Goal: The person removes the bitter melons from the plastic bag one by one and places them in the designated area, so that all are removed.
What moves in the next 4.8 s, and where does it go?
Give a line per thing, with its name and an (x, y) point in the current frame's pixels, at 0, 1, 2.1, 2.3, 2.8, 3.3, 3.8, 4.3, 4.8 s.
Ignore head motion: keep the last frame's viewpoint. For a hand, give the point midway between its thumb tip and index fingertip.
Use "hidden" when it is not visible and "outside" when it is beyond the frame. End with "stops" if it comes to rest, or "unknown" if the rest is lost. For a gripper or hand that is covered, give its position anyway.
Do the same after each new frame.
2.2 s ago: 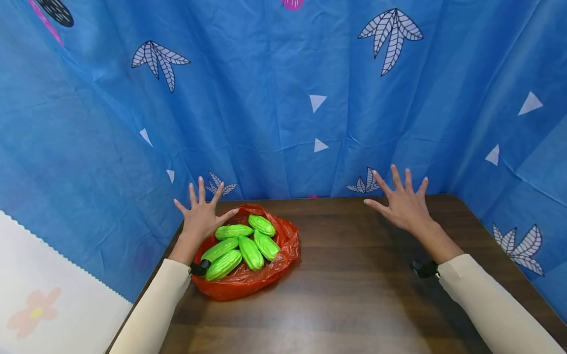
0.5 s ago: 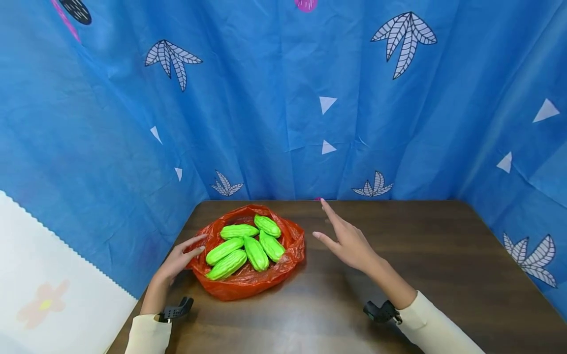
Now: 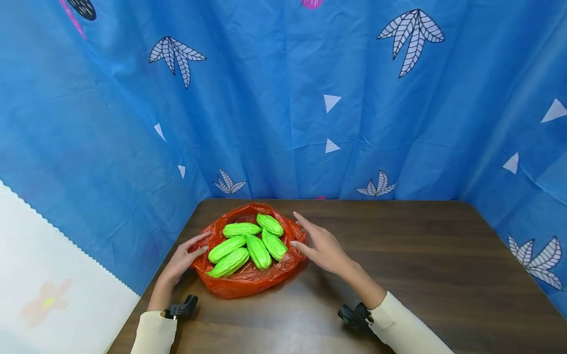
green bitter melon: (275, 245) (275, 245) (275, 244) (275, 245) (275, 244) (274, 241) (275, 237) (280, 228) (294, 221)
right hand: (291, 230) (278, 244) (277, 250) (278, 250) (277, 249) (277, 246) (279, 242) (288, 233) (301, 225)

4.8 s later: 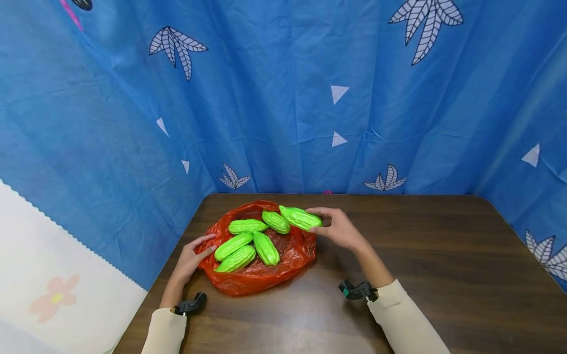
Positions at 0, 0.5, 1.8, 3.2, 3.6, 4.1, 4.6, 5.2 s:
green bitter melon: (300, 218) (312, 212) (341, 203) (368, 204) (372, 207) (375, 210) stops
right hand: (307, 222) (319, 216) (349, 206) (376, 207) (380, 209) (383, 212) stops

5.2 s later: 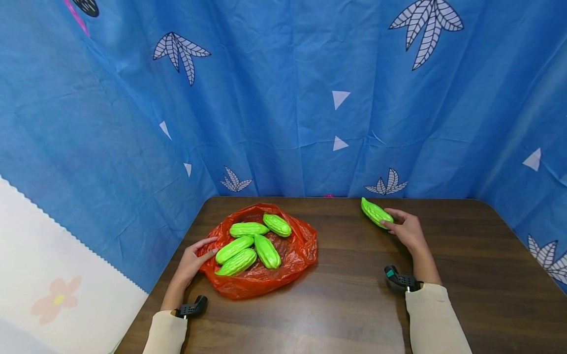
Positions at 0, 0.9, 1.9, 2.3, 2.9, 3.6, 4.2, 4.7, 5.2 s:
right hand: (385, 216) (390, 209) (363, 200) (346, 202) (330, 208) (309, 215) (290, 228) (278, 242) (275, 247)

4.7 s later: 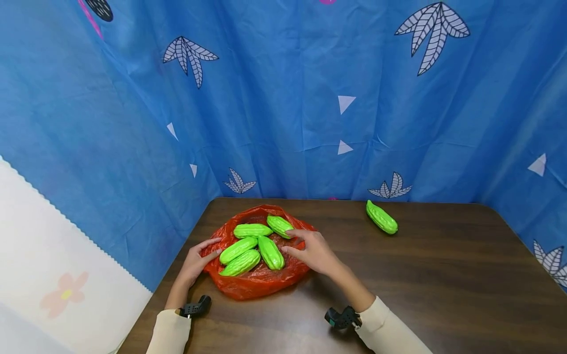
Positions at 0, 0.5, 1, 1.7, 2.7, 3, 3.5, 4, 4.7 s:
right hand: (283, 243) (279, 248) (273, 252) (269, 252) (266, 254) (267, 254) (270, 254) (271, 252) (281, 253)

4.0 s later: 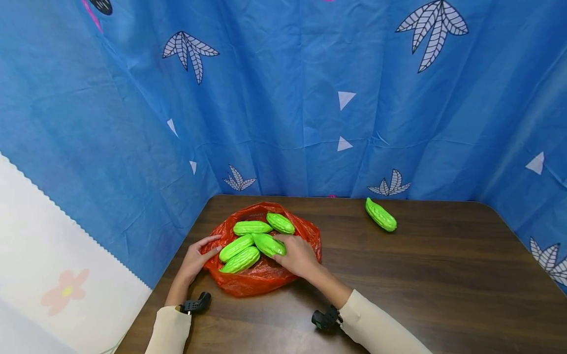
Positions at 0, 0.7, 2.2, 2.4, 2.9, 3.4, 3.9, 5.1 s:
green bitter melon: (269, 246) (280, 246) (318, 245) (324, 242) (334, 236) (344, 232) (352, 230) (366, 228)
right hand: (270, 249) (281, 250) (323, 250) (328, 247) (339, 241) (351, 236) (359, 234) (373, 232)

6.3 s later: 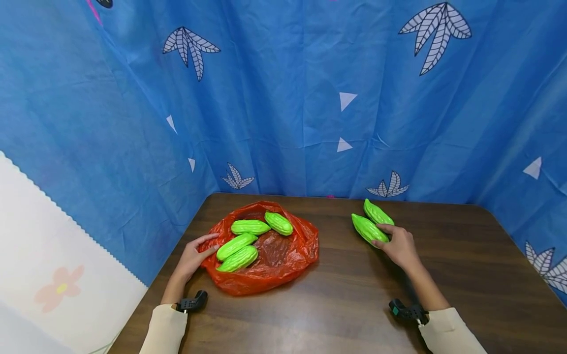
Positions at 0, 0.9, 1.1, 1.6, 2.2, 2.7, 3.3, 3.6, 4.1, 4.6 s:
right hand: (376, 234) (378, 234) (380, 233) (377, 228) (340, 234) (306, 228) (289, 223) (285, 221) stops

